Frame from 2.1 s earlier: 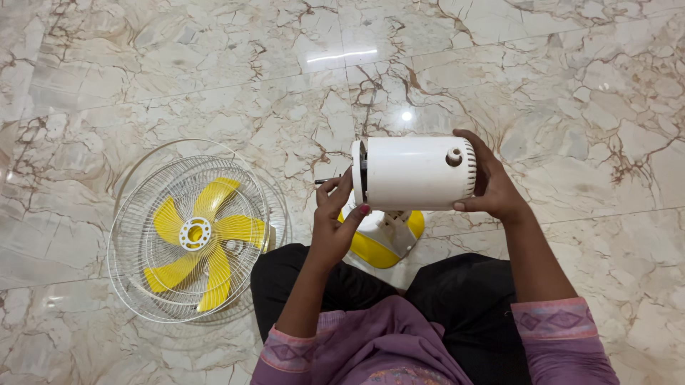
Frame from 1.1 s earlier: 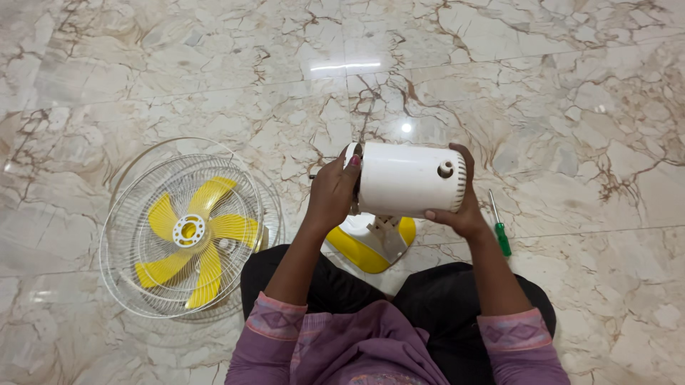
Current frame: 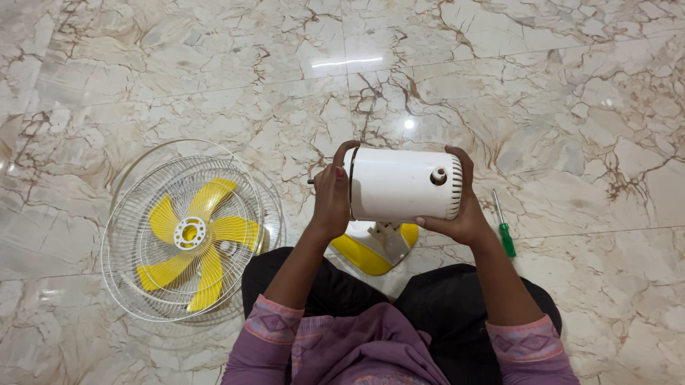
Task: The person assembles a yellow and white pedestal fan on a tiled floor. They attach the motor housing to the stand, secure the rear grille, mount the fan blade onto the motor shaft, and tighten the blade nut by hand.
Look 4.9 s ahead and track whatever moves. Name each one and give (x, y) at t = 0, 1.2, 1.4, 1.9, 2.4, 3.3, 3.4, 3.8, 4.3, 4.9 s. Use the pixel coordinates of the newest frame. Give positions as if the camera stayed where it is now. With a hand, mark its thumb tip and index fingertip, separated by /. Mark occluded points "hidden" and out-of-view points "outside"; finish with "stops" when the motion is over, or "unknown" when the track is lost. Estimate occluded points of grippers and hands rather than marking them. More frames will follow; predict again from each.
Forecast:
left hand: (340, 166)/(357, 142) (339, 168)/(352, 136) (340, 166)/(353, 136) (346, 157)/(353, 130) (349, 162)/(357, 136) (337, 149)/(356, 138) (337, 150)/(357, 138) (345, 154)/(361, 147) (344, 160)/(354, 137) (350, 203)/(356, 132)
right hand: (416, 221)/(450, 147) (421, 221)/(468, 160) (420, 215)/(466, 158) (408, 203)/(458, 143) (406, 215)/(459, 155) (416, 216)/(447, 154) (415, 219)/(444, 156) (419, 219)/(443, 156) (420, 201)/(470, 159) (405, 219)/(461, 149)

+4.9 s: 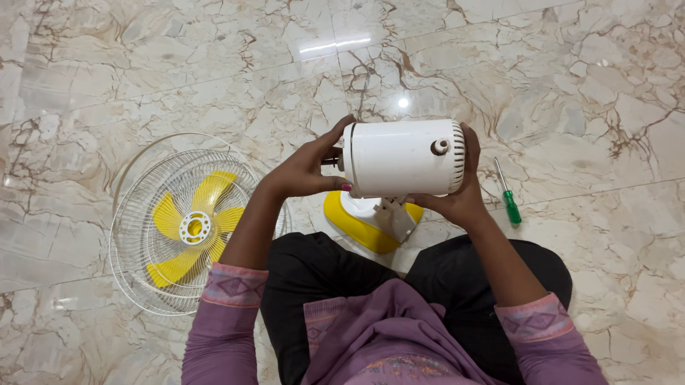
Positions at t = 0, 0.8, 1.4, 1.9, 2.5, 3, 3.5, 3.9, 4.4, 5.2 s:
left hand: (351, 190)/(350, 115) (355, 193)/(357, 115) (357, 190)/(352, 115) (358, 186)/(305, 141) (365, 207)/(356, 181) (367, 201)/(355, 184) (366, 206)/(355, 186) (368, 212)/(356, 198) (363, 215)/(334, 129) (361, 206)/(340, 128)
right hand: (409, 201)/(462, 123) (411, 195)/(464, 133) (410, 193)/(456, 136) (409, 194)/(456, 140) (406, 190)/(452, 135) (411, 185)/(452, 129) (413, 189)/(451, 133) (423, 192)/(452, 110) (433, 193)/(449, 112) (421, 184)/(443, 114)

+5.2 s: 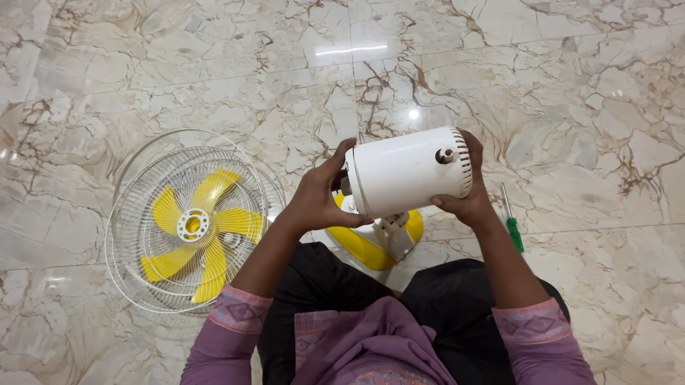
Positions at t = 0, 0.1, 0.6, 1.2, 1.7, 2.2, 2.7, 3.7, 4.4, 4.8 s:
white fan motor housing with yellow-based stand: (405, 175) (405, 176) (407, 176) (412, 177) (409, 176) (399, 192) stops
left hand: (369, 219)/(354, 138) (369, 219)/(354, 138) (374, 220)/(356, 135) (374, 231)/(358, 138) (380, 224)/(359, 132) (384, 193)/(361, 131) (331, 147)/(352, 144) (364, 158)/(354, 138) (389, 185)/(359, 140) (393, 215)/(359, 131)
right hand: (431, 202)/(460, 132) (432, 202)/(461, 133) (431, 207)/(463, 142) (428, 210)/(463, 146) (422, 212)/(461, 154) (393, 234)/(451, 187) (400, 229)/(453, 177) (406, 226)/(448, 171) (405, 229)/(451, 167) (408, 240)/(453, 170)

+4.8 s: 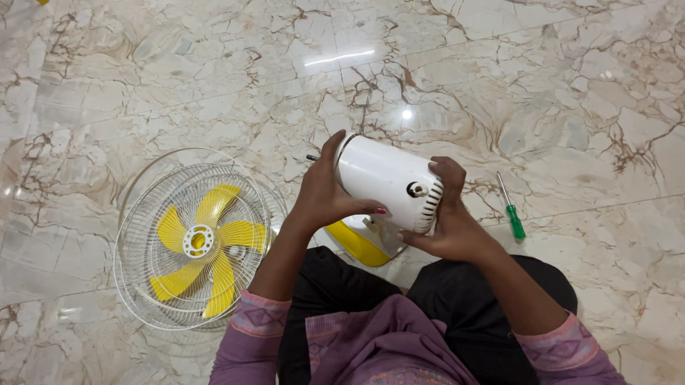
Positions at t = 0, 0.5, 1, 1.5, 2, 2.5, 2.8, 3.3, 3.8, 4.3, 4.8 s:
white fan motor housing with yellow-based stand: (385, 184) (371, 196) (363, 196) (367, 203) (369, 206) (366, 203) (366, 200) (371, 201) (373, 200) (371, 194) (386, 180)
left hand: (382, 211)/(343, 131) (383, 153)/(354, 130) (321, 128)/(341, 136) (327, 127)/(342, 143) (319, 142)/(326, 145) (340, 183)/(325, 152) (341, 168)/(332, 147) (344, 164)/(336, 150) (338, 161)/(334, 153) (326, 163)/(331, 154) (341, 181)/(339, 165)
right hand: (402, 235)/(437, 161) (348, 258)/(386, 219) (398, 244)/(400, 165) (377, 194)/(376, 139) (364, 175)/(374, 147) (368, 166)/(379, 143) (370, 161)/(374, 140) (361, 154)/(372, 139) (405, 175)/(405, 138) (361, 245)/(385, 213) (400, 221)/(430, 168)

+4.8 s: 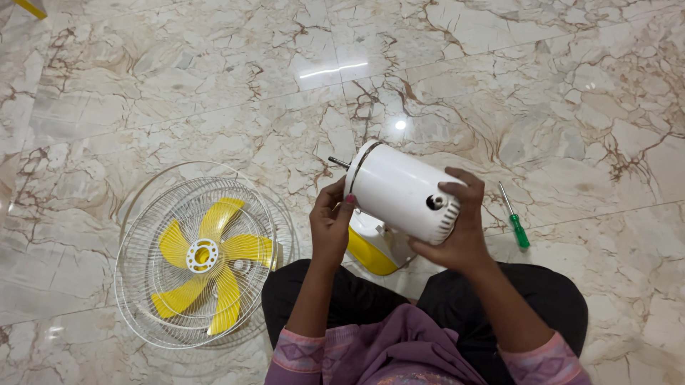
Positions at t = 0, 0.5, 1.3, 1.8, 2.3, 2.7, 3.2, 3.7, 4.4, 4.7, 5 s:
white fan motor housing with yellow-based stand: (398, 195) (408, 199) (403, 194) (399, 193) (402, 194) (403, 197) (406, 203) (402, 177) (401, 180) stops
left hand: (352, 197)/(349, 181) (348, 205)/(350, 192) (344, 155)/(370, 142) (344, 154)/(369, 137) (349, 154)/(375, 146) (349, 160)/(373, 146) (347, 170)/(362, 149) (440, 222)/(346, 144) (445, 224)/(379, 162) (451, 226)/(379, 166) (425, 217)/(330, 163)
right hand: (413, 236)/(445, 184) (421, 237)/(452, 187) (409, 235)/(464, 176) (406, 233)/(456, 172) (412, 236)/(453, 173) (424, 240)/(455, 173) (422, 243)/(468, 178) (396, 221)/(463, 171) (377, 258)/(404, 213) (375, 240)/(389, 214) (416, 230)/(429, 206)

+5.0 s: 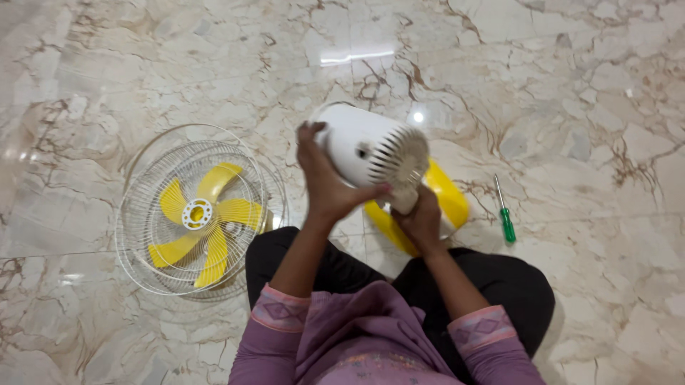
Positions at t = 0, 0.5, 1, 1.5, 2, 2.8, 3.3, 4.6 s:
white fan motor housing with yellow-based stand: (379, 158) (408, 215) (400, 209) (400, 214) (396, 226) (398, 232) (407, 226) (431, 232)
left hand: (388, 185)/(309, 126) (311, 216)/(323, 209) (313, 219)/(321, 200) (312, 222)/(319, 196) (327, 210)/(326, 194) (339, 205)/(349, 197) (356, 219)/(349, 195) (380, 247)/(370, 209)
right hand: (392, 207)/(408, 186) (439, 219)/(425, 198) (431, 213)/(421, 191) (428, 220)/(426, 202) (410, 239)/(411, 216) (331, 254)/(347, 214) (344, 263)/(353, 231) (366, 253)/(390, 220)

